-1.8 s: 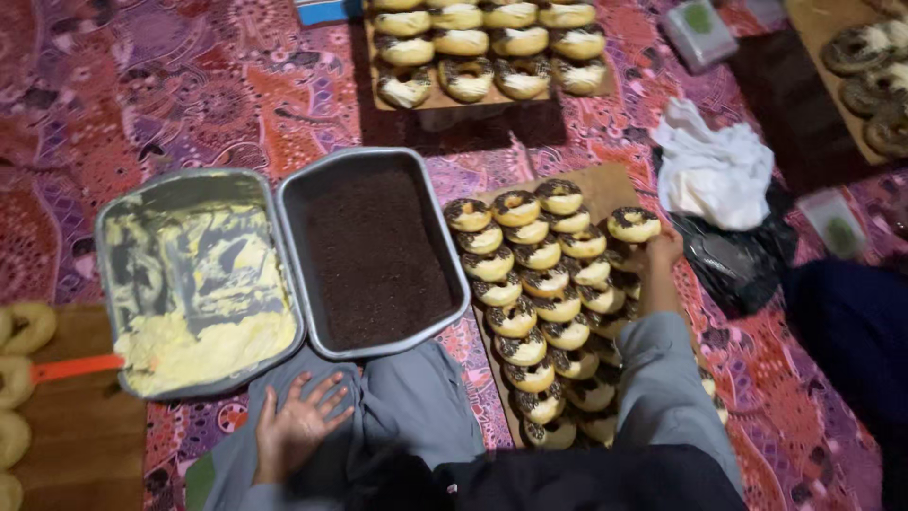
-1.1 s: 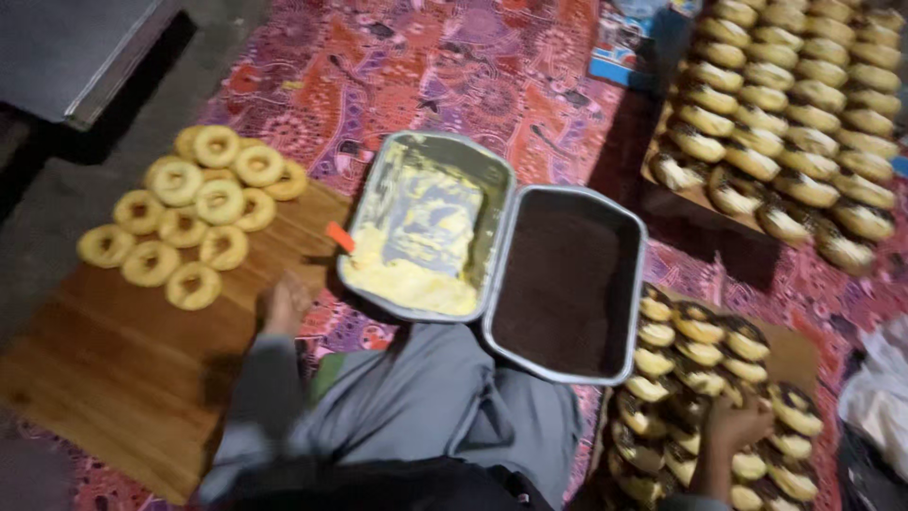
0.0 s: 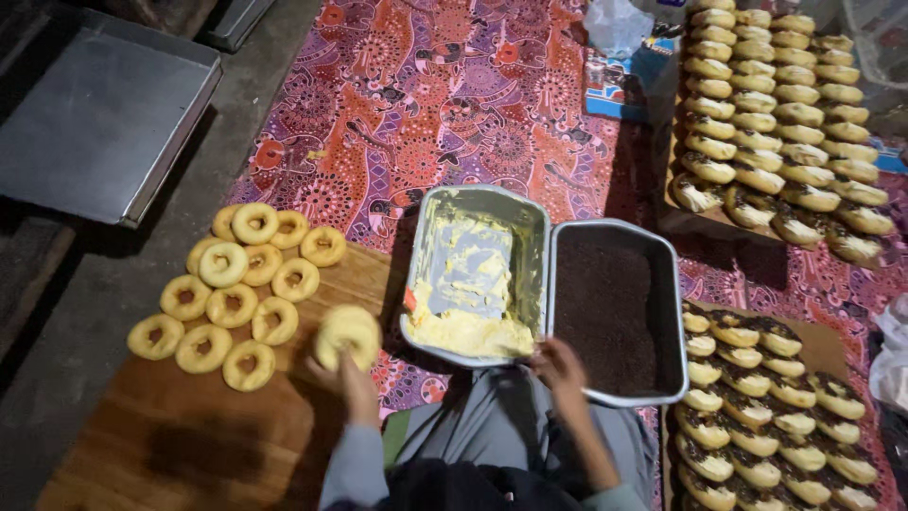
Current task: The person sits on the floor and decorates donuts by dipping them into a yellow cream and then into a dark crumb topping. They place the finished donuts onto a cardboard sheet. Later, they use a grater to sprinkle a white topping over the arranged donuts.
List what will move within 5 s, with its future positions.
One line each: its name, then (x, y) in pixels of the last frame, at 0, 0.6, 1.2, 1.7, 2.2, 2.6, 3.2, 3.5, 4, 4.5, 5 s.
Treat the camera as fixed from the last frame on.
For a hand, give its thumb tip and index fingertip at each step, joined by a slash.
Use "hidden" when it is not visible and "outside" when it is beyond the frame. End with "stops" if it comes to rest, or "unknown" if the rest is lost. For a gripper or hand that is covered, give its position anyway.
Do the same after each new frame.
ring donut: (348, 336) (459, 378) (470, 349) (458, 352) (449, 362) (480, 402) (588, 350) (670, 382) (859, 381) (844, 371) (844, 371)
ring donut: (345, 348) (435, 405) (431, 387) (433, 384) (441, 388) (451, 379) (516, 416) (510, 418) (502, 419) (511, 430) (628, 334)
left hand: (348, 345)/(317, 342) (407, 381)/(428, 372) (398, 374)/(425, 364) (402, 379)/(426, 366) (410, 377)/(435, 362) (425, 370)/(453, 359) (484, 405)/(508, 398) (477, 404)/(498, 399) (470, 395)/(494, 392) (480, 412)/(500, 412) (513, 404)/(528, 402)
right hand: (541, 362)/(541, 341) (466, 397)/(465, 367) (473, 353)/(468, 338) (462, 366)/(456, 354) (465, 384)/(453, 367) (496, 440)/(477, 408) (585, 363)/(582, 347) (693, 393)/(678, 372) (867, 387)/(883, 382) (785, 379)/(781, 371) (611, 345)/(607, 329)

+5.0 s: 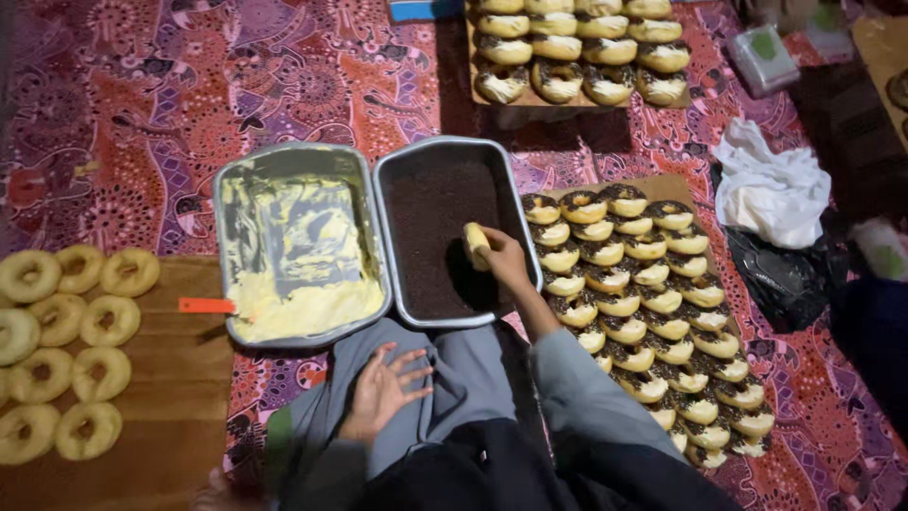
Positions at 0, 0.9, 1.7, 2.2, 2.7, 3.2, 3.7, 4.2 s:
ring donut: (477, 246) (659, 259) (663, 194) (723, 266) stops
left hand: (381, 351)/(398, 344) (345, 347)/(380, 334) (334, 348)/(383, 327) (338, 346)/(381, 326) (414, 392)/(418, 360) (400, 369)/(411, 353) (388, 312)/(418, 312) (447, 307)/(447, 320)
right hand: (473, 260)/(468, 245) (688, 255)/(680, 245) (674, 179)/(682, 174) (553, 189)/(561, 194) (563, 192)/(569, 195) (585, 243)/(593, 247) (610, 276)/(615, 270) outside

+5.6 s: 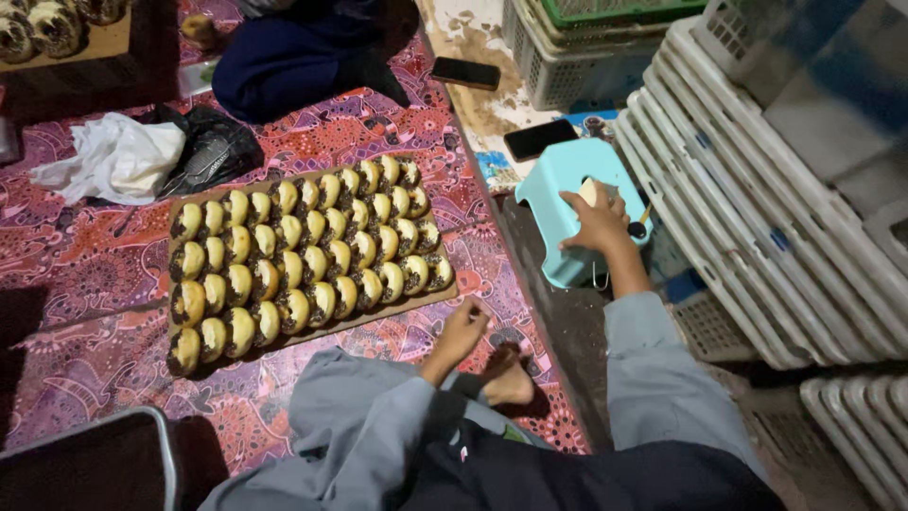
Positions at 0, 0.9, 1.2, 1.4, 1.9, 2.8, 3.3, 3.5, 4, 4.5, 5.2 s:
small metal hand grater: (607, 206) (385, 303) (277, 449) (274, 445) (246, 368) (251, 369) (256, 370) (258, 370) (289, 401) (275, 356) (316, 382)
wedge of white cheese: (590, 193) (502, 294) (456, 315) (419, 331) (295, 313) (216, 356) (230, 351) (235, 349) (246, 345) (253, 340) (267, 327)
left hand: (486, 314)/(484, 312) (394, 348)/(398, 348) (294, 463)/(283, 466) (298, 456)/(295, 462) (260, 392)/(275, 396) (269, 388)/(286, 391) (275, 383)/(288, 383) (280, 382)/(294, 387) (301, 413)/(316, 425) (296, 371)/(308, 379) (327, 398)/(340, 411)
right hand: (561, 245)/(563, 193) (505, 298)/(513, 282) (460, 315)/(458, 304) (419, 326)/(426, 307) (292, 315)/(296, 305) (221, 360)/(225, 343) (232, 351)/(242, 340) (233, 348)/(244, 341) (249, 341)/(255, 333) (258, 340)/(265, 326) (271, 325)/(277, 315)

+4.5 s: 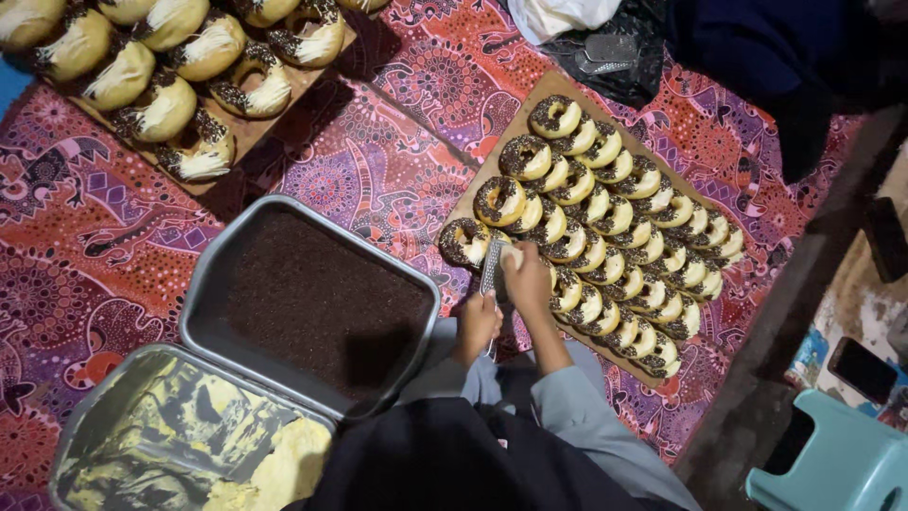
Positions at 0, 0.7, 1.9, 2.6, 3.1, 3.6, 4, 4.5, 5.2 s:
small metal hand grater: (492, 267) (505, 323) (534, 313) (530, 327) (546, 302) (558, 331) (563, 306) (559, 350) (589, 318)
wedge of white cheese: (511, 257) (521, 250) (568, 278) (549, 271) (575, 283) (602, 297) hidden hidden (609, 314)
left hand: (493, 292)/(495, 309) (498, 340)/(499, 362) (525, 338)/(526, 358) (526, 346)/(527, 367) (545, 328)/(544, 344) (543, 357)/(538, 365) (562, 330)/(560, 340) (556, 368)/(552, 372) (585, 342)/(581, 352)
right hand: (509, 257)/(521, 248) (522, 248)/(529, 241) (567, 275)/(572, 269) (549, 267)/(556, 264) (565, 285)/(572, 281) (601, 292)/(607, 286) (587, 293)/(593, 288) (585, 292)/(590, 291) (614, 308)/(619, 305)

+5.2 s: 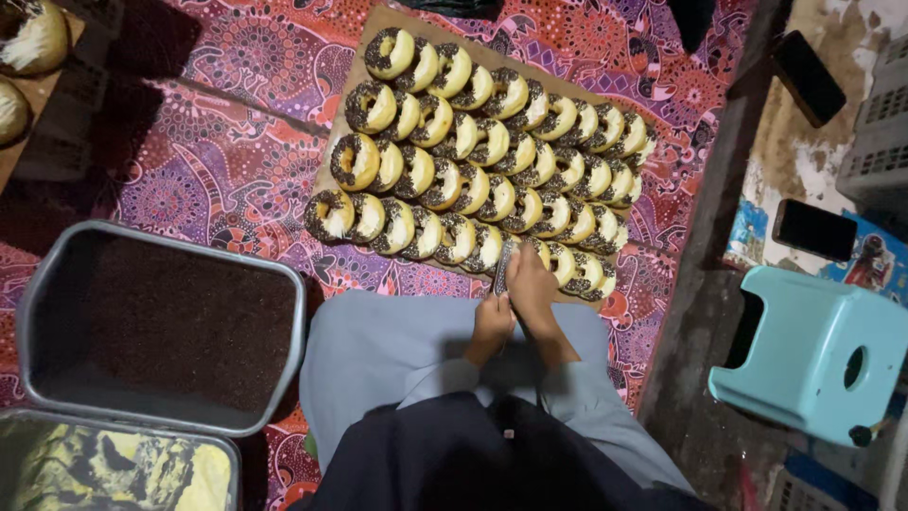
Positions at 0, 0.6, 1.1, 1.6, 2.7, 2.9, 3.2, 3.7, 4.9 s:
small metal hand grater: (505, 268) (519, 291) (521, 265) (521, 305) (547, 306) (547, 306) (551, 285) (564, 266) (557, 266)
wedge of white cheese: (514, 260) (551, 253) (540, 248) (530, 244) (549, 239) (573, 249) (597, 265) (579, 245) hidden
left hand: (507, 293)/(508, 303) (513, 314)/(514, 331) (522, 289)/(523, 309) (514, 325)/(511, 335) (539, 326)/(537, 338) (534, 329)/(533, 340) (541, 307)/(541, 323) (565, 283)/(562, 299) (557, 288)/(555, 302)
right hand: (515, 253)/(521, 248) (550, 246)/(556, 238) (534, 256)/(542, 247) (533, 243)/(540, 238) (554, 237)/(560, 234) (574, 244)/(578, 237) (598, 259)/(600, 253) (579, 244)/(588, 235) (572, 236)/(582, 230)

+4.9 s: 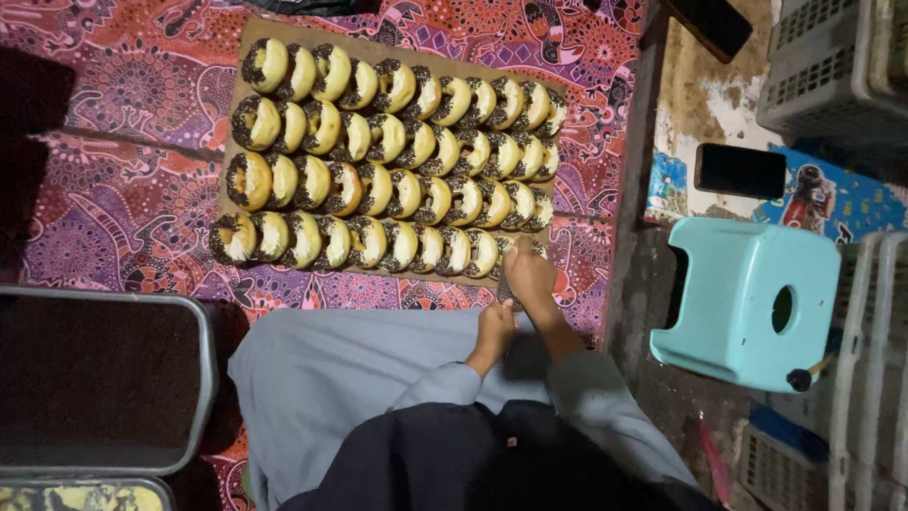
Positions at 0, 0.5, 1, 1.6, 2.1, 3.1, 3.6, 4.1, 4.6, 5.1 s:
small metal hand grater: (506, 278) (512, 319) (568, 289) (541, 268) (544, 284) (455, 337) (389, 379) (345, 387) (323, 296) (320, 256)
wedge of white cheese: hidden (548, 267) (600, 294) (556, 256) (558, 257) (590, 323) (564, 372) (493, 388) (365, 311) (309, 253)
left hand: (509, 300)/(511, 314) (508, 342)/(511, 357) (564, 309)/(562, 319) (546, 291)/(540, 293) (547, 309)/(540, 315) (446, 369)/(453, 389) (386, 413)/(395, 429) (346, 419)/(358, 431) (327, 323)/(339, 335) (329, 285)/(335, 296)
right hand: (512, 249)/(522, 241) (556, 253)/(553, 249) (606, 285)/(605, 278) (555, 256)/(562, 250) (558, 252)/(562, 248) (607, 325)/(601, 304) (561, 395)/(558, 361) (487, 409)/(486, 370) (357, 317)/(365, 301) (303, 260)/(313, 235)

